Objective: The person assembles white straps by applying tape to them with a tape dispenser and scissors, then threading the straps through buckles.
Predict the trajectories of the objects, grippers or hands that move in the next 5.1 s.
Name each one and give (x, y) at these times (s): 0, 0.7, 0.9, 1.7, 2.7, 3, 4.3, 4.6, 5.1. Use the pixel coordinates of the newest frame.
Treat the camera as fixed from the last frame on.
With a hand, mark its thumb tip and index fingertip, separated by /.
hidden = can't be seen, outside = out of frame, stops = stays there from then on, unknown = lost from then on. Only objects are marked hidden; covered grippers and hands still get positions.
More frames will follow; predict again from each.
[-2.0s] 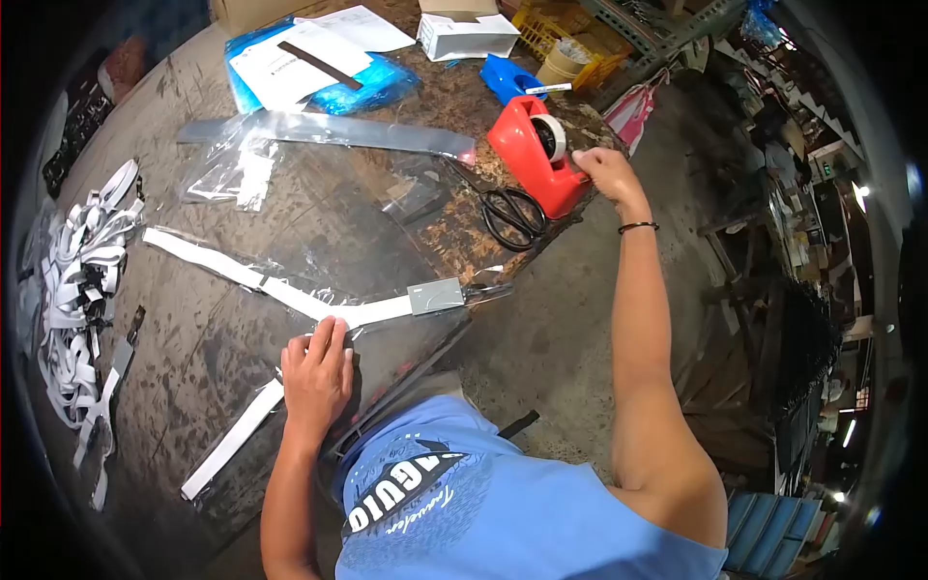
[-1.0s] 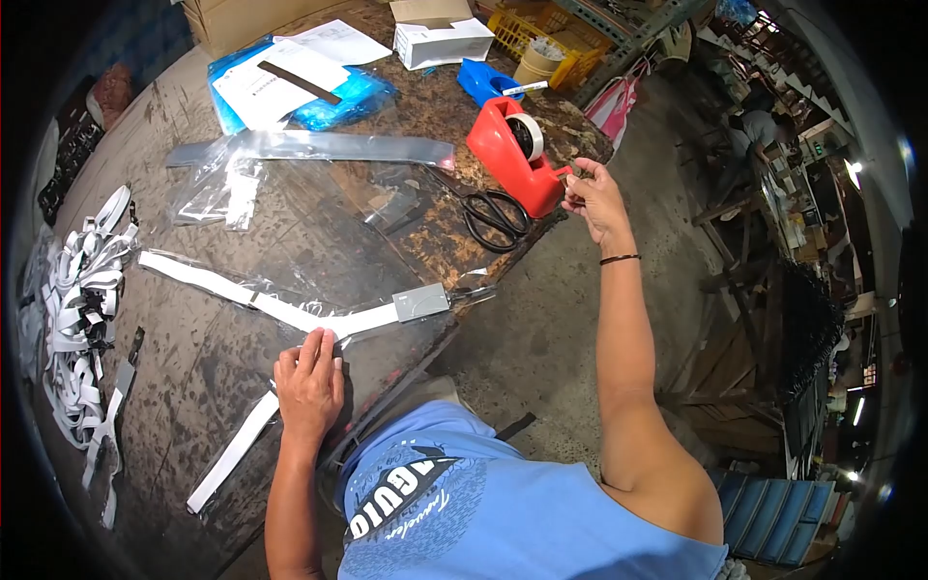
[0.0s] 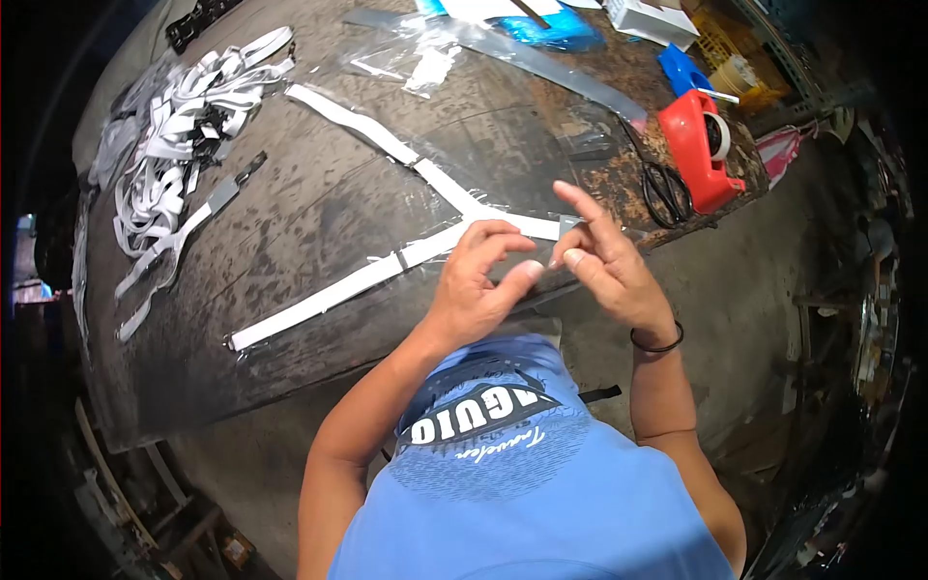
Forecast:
small piece of clear tape: (552, 264) (510, 265) (521, 211) (468, 214) hidden hidden hidden hidden hidden
left hand: (525, 267)/(527, 247) (494, 285)/(500, 265) (468, 253)/(469, 219) (452, 242)/(459, 215) (452, 243)/(459, 216) (451, 240)/(460, 212) (303, 100)/(319, 80) (290, 128)/(304, 101) (274, 137)/(289, 121)
right hand: (574, 257)/(562, 190) (517, 266)/(519, 258) (523, 216)/(525, 210) (475, 212)/(480, 205) (480, 192)/(485, 144) (476, 204)/(492, 143) (487, 225)/(500, 188) stops

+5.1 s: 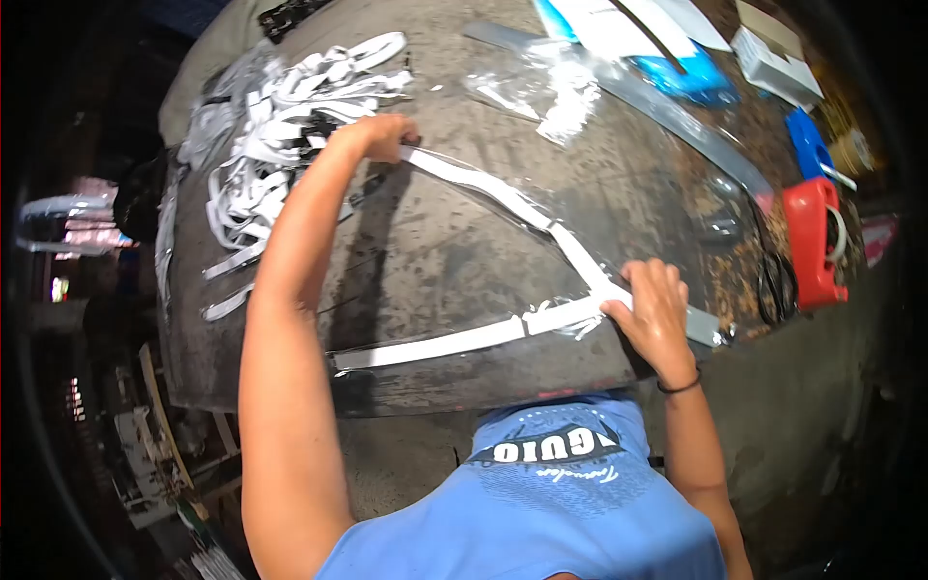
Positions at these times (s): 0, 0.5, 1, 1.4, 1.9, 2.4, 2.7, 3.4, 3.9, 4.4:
white Y-shaped strap in clear plastic wrap: (605, 296) (602, 291) (583, 295) (519, 319) (483, 263) (537, 301) (540, 298) (545, 300) (549, 295) (535, 296)
left hand: (391, 160)/(408, 143) (396, 172)/(396, 151) (377, 347)/(361, 328) (377, 370)/(369, 355) (310, 297)/(313, 281) (342, 340)/(326, 303) (362, 270)/(349, 242) (322, 252)/(319, 244) (364, 339)/(336, 311) (477, 355)/(456, 306)
right hand: (611, 306)/(628, 279) (610, 306)/(626, 277) (610, 304)/(625, 279) (602, 308)/(619, 292) (573, 249)/(569, 245) (606, 323)/(612, 276) (621, 323)/(633, 278) (623, 322)/(642, 276) (627, 319)/(660, 273) (511, 364)/(513, 308)

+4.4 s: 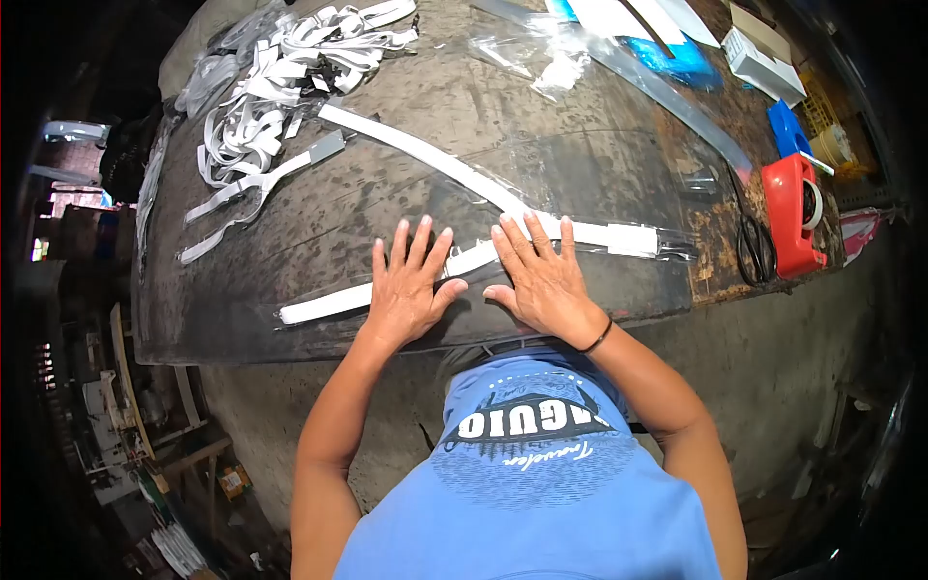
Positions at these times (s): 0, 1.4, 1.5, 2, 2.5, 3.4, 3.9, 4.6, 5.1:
white Y-shaped strap in clear plastic wrap: (519, 225) (537, 228) (540, 227) (537, 226) (533, 225) (538, 227) (539, 228) (545, 224) (531, 225)
left hand: (456, 284)/(439, 232) (527, 233)/(534, 213) (528, 233)/(536, 213) (525, 232)/(530, 212) (529, 235)/(531, 214) (528, 231)/(524, 225) (527, 234)/(527, 222) (528, 227)/(525, 226) (433, 165)/(429, 137)
right hand: (491, 294)/(497, 233) (577, 267)/(572, 232) (574, 270)/(566, 233) (573, 266)/(561, 231) (545, 239)/(555, 229) (566, 254)/(556, 236) (563, 257)/(552, 226) (551, 237)/(549, 212) (540, 229)/(549, 228)

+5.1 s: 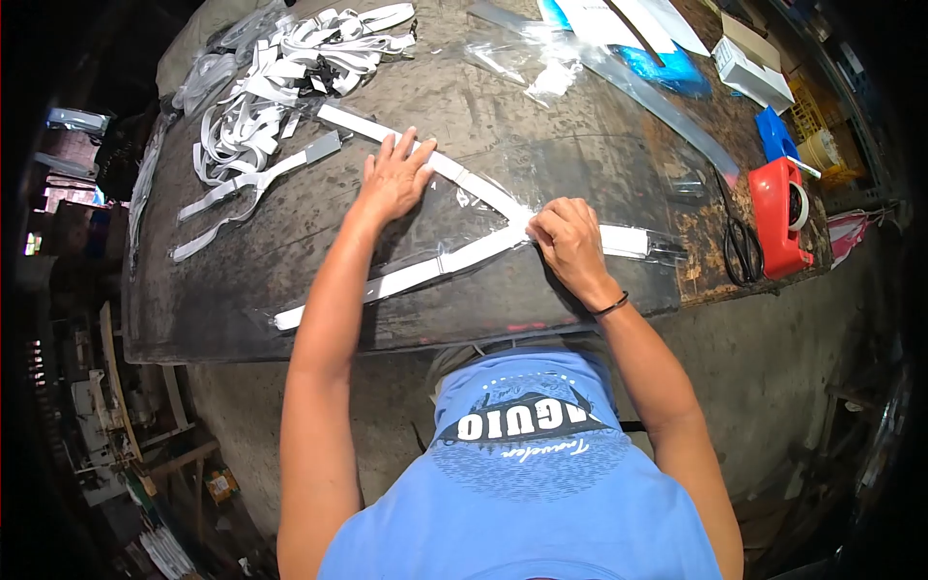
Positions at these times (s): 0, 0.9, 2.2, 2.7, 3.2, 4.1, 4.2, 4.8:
white Y-shaped strap in clear plastic wrap: (522, 226) (525, 224) (556, 225) (565, 229) stops
left hand: (427, 166)/(425, 139) (365, 227)/(348, 213) (553, 239)/(559, 221) (552, 229)/(554, 225) stops
right hand: (532, 229)/(540, 228) (533, 229)/(541, 225) (567, 229)/(571, 227) (588, 236)/(590, 218) (573, 227)/(577, 222) stops

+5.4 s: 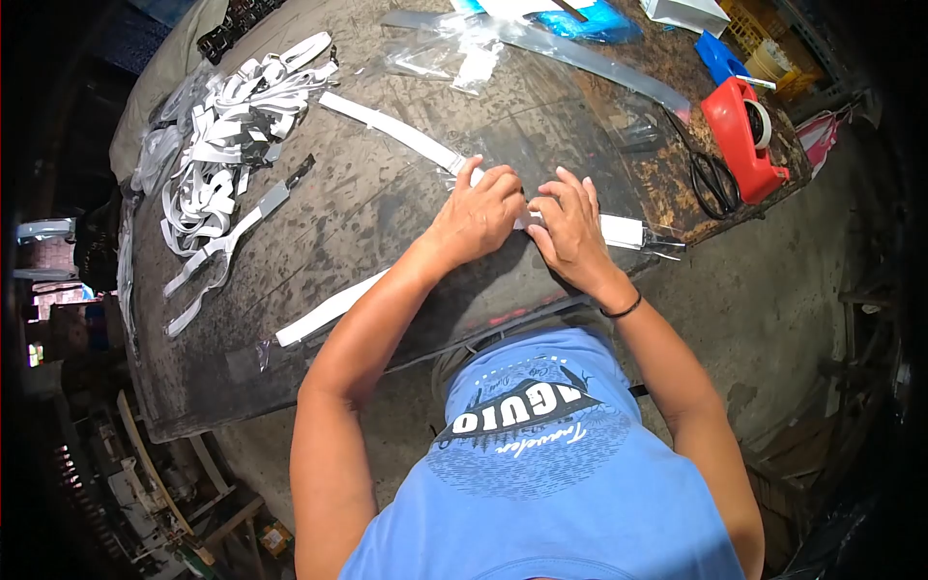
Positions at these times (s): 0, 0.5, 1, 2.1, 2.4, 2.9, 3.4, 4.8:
small piece of clear tape: hidden hidden hidden hidden hidden hidden (769, 151) (785, 200)
left hand: (513, 215)/(517, 209) (515, 211)/(512, 213) (498, 250)/(510, 223) (526, 256)/(518, 213) (528, 263)/(520, 215) (532, 258)/(520, 214) (533, 253)/(521, 212) (528, 250)/(524, 214)
right hand: (534, 227)/(535, 208) (529, 221)/(531, 209) (521, 211)/(529, 199) (531, 213)/(535, 204) (533, 210)/(538, 200) (811, 176)/(804, 176) (772, 151)/(771, 160) (781, 202)/(793, 190)

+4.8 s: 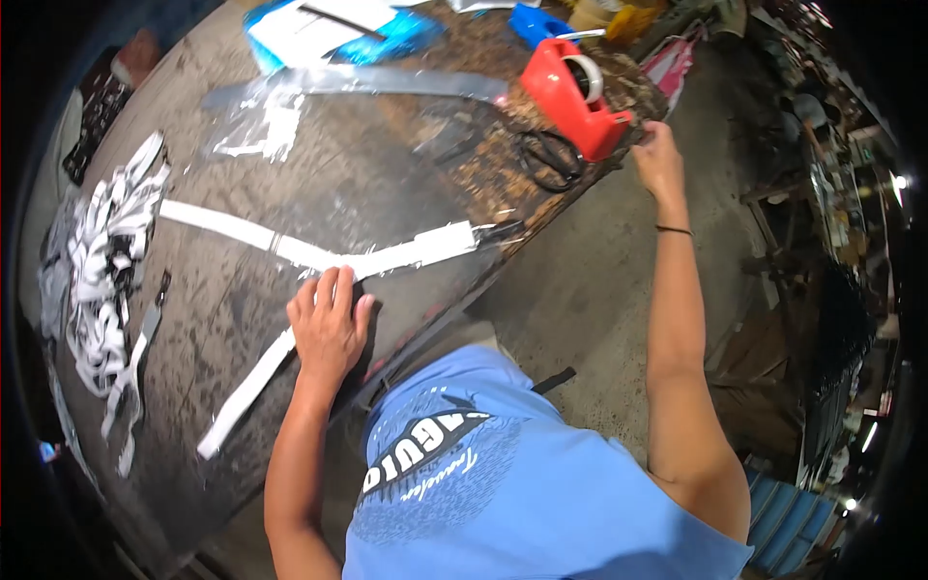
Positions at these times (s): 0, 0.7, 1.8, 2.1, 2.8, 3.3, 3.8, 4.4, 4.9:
small piece of clear tape: (637, 142) (480, 327) (481, 336) (490, 303) (359, 263) (357, 262) (358, 265) (366, 261) hidden
right hand: (632, 146)/(644, 128) (482, 324)/(481, 313) (483, 331)/(489, 334) (495, 304)/(502, 300) (364, 261)/(370, 255) (362, 264)/(370, 256) (367, 266)/(372, 254) (369, 258)/(380, 228) (357, 240)/(373, 224)

